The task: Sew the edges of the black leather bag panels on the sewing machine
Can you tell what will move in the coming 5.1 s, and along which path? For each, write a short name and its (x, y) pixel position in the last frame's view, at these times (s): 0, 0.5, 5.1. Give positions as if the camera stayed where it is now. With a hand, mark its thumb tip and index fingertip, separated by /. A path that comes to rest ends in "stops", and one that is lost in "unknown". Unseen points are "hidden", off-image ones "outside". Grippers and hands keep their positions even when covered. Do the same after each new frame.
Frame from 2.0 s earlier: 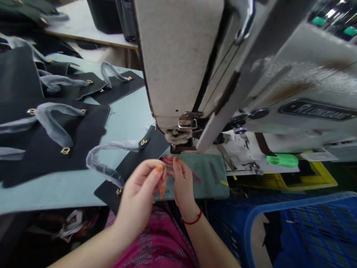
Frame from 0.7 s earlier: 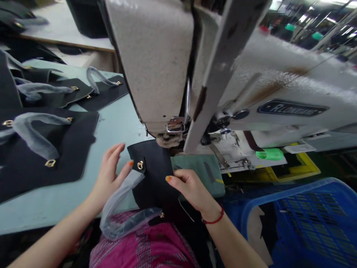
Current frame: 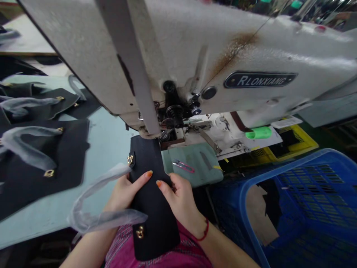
right hand: (159, 182)/(161, 188) (159, 181)/(162, 190) (149, 159)/(145, 170)

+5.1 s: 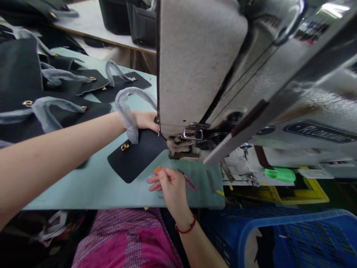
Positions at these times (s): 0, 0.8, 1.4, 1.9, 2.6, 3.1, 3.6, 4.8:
black leather bag panel with wrapped handle: hidden (145, 160) (151, 164) (152, 162) (152, 159) (153, 159) (154, 151) (159, 159)
right hand: (159, 166)/(150, 176) (173, 156)/(158, 167) (162, 160)/(168, 176) (163, 160)/(165, 176) (163, 156)/(169, 171) (164, 154)/(170, 171) (167, 157)/(166, 169) (180, 154)/(186, 168)

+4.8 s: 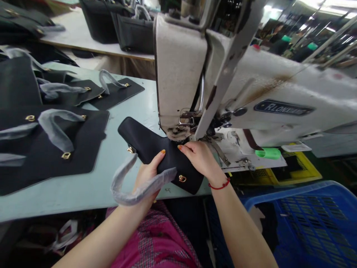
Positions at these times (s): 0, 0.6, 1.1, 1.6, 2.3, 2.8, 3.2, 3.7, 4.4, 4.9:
black leather bag panel with wrapped handle: (162, 153) (159, 147) (161, 148) (159, 145) (157, 150) (155, 151) (155, 150) (151, 142) (144, 133) (141, 135)
left hand: (164, 151)/(162, 145) (165, 144)/(161, 140) (164, 136)/(164, 131) (161, 123)/(160, 119) (162, 163)/(164, 160) (161, 168)/(159, 180) (164, 168)/(162, 176) (164, 156)/(164, 162) (162, 144)/(158, 153) (163, 143)/(162, 150)
right hand: (180, 146)/(186, 158) (178, 147)/(179, 157) (174, 149)/(173, 160) (172, 153)/(168, 161) (172, 165)/(164, 168) (173, 166)/(169, 179) (172, 165)/(171, 177) (171, 152)/(168, 163) (169, 159)/(164, 168) (164, 172)/(161, 179)

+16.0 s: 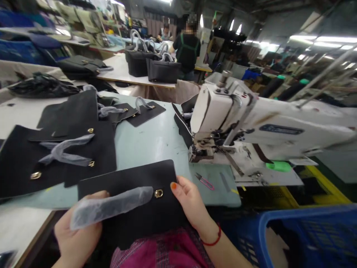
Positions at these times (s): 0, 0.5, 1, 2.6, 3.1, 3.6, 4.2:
black leather bag panel with wrapped handle: (131, 205) (155, 216) (185, 200) (184, 148) (184, 148) (185, 148) (183, 145)
right hand: (173, 181)/(166, 178) (193, 185)/(187, 174) (197, 186)/(190, 175) (193, 155)/(189, 165) (192, 155)/(190, 166) (192, 156)/(186, 165) (191, 153)/(183, 163)

